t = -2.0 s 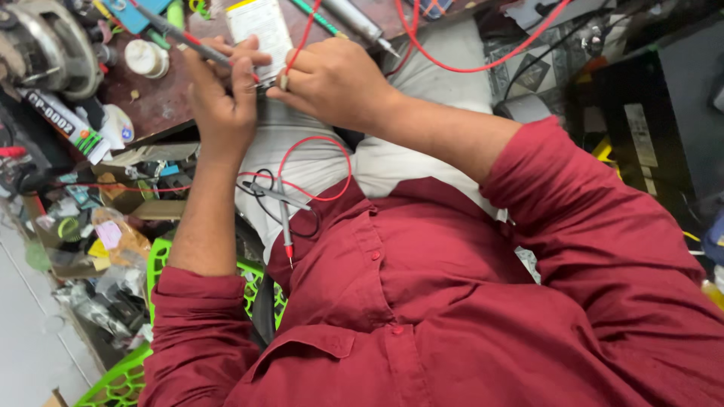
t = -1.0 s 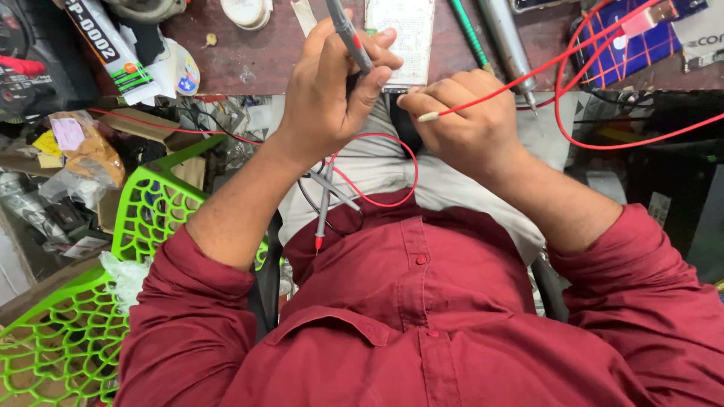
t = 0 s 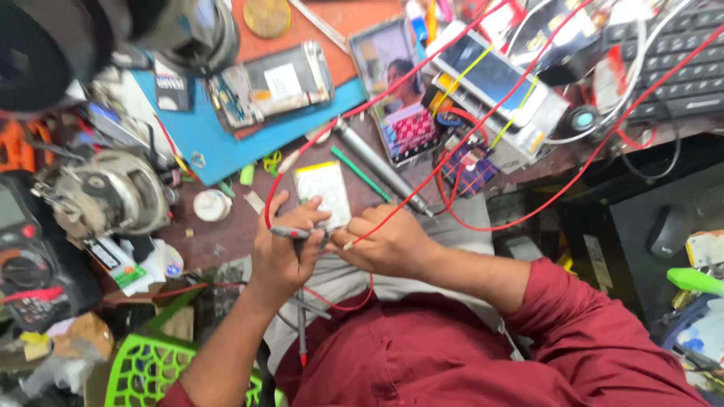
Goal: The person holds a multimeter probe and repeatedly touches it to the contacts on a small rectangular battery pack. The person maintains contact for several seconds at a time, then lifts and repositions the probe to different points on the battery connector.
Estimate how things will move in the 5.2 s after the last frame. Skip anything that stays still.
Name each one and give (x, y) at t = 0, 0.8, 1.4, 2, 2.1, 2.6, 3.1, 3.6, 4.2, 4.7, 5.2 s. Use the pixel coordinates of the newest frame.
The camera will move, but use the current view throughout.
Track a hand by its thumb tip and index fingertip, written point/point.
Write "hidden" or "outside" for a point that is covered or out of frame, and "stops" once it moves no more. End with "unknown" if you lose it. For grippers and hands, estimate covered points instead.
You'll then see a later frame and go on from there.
gray test probe with thick red lead: (291, 232) (296, 233) (296, 234) (294, 234) (293, 233) (295, 234) (295, 233) (287, 238) (280, 237) stops
test probe with white-taped end and thin red lead: (347, 245) (349, 253) (353, 249) (353, 249) (352, 249) (352, 248) (363, 246) (414, 179) (494, 214) (513, 214) (497, 203)
right hand: (331, 249)/(350, 245) (334, 260)/(339, 247) (336, 252)/(343, 246) (335, 253)/(343, 245) (335, 253)/(342, 244) (334, 252)/(341, 244) (337, 244)/(340, 235) (386, 184)/(387, 188) (470, 216)/(478, 222) (484, 213)/(495, 227) (474, 203)/(485, 212)

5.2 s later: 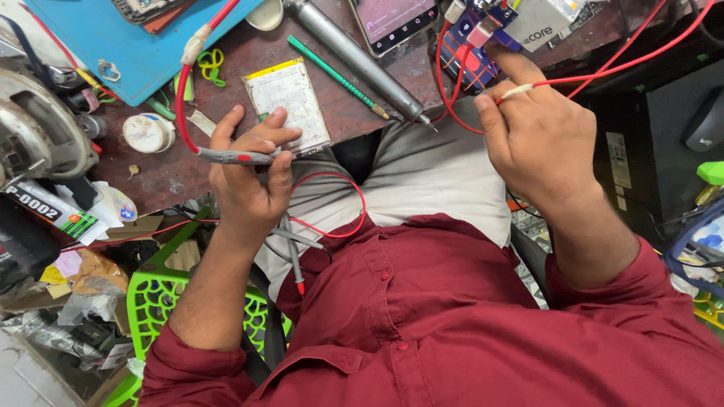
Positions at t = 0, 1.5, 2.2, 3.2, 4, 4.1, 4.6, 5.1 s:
gray test probe with thick red lead: (238, 157) (267, 143) (268, 145) (260, 154) (256, 151) stops
test probe with white-taped end and thin red lead: (510, 94) (370, 171) (343, 174) (336, 174) (326, 168) stops
left hand: (289, 148)/(267, 145) (302, 156)/(279, 133) (301, 153)/(278, 139) (298, 150)/(280, 142) (294, 151)/(277, 142) (292, 151)/(275, 142) stops
right hand: (481, 96)/(494, 107) (335, 167)/(347, 169) (329, 164)/(324, 165) (334, 167)/(318, 162) (328, 164)/(312, 163) (326, 165)/(311, 163) (325, 164)/(303, 159) (328, 163)/(312, 158)

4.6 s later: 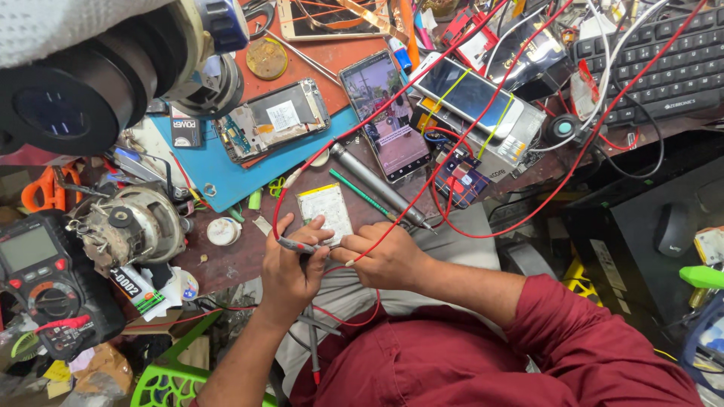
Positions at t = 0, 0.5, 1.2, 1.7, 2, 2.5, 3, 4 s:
gray test probe with thick red lead: (297, 245) (300, 245) (317, 236) (313, 230) (308, 226) (308, 228) (320, 235) (317, 235)
test probe with white-taped end and thin red lead: (350, 263) (353, 263) (368, 259) stops
left hand: (325, 246)/(314, 239) (328, 244)/(315, 239) (339, 245)/(326, 222) (336, 243)/(324, 223) (333, 242)/(322, 222) (333, 242)/(319, 228) (341, 245)/(325, 225) (339, 241)/(323, 231)
right hand: (352, 260)/(336, 255) (355, 259)/(343, 255) (360, 251)/(347, 253) (365, 247)/(351, 252) (366, 248)/(350, 252) (366, 247)/(352, 252) (359, 245)/(347, 249) (353, 245)/(345, 247)

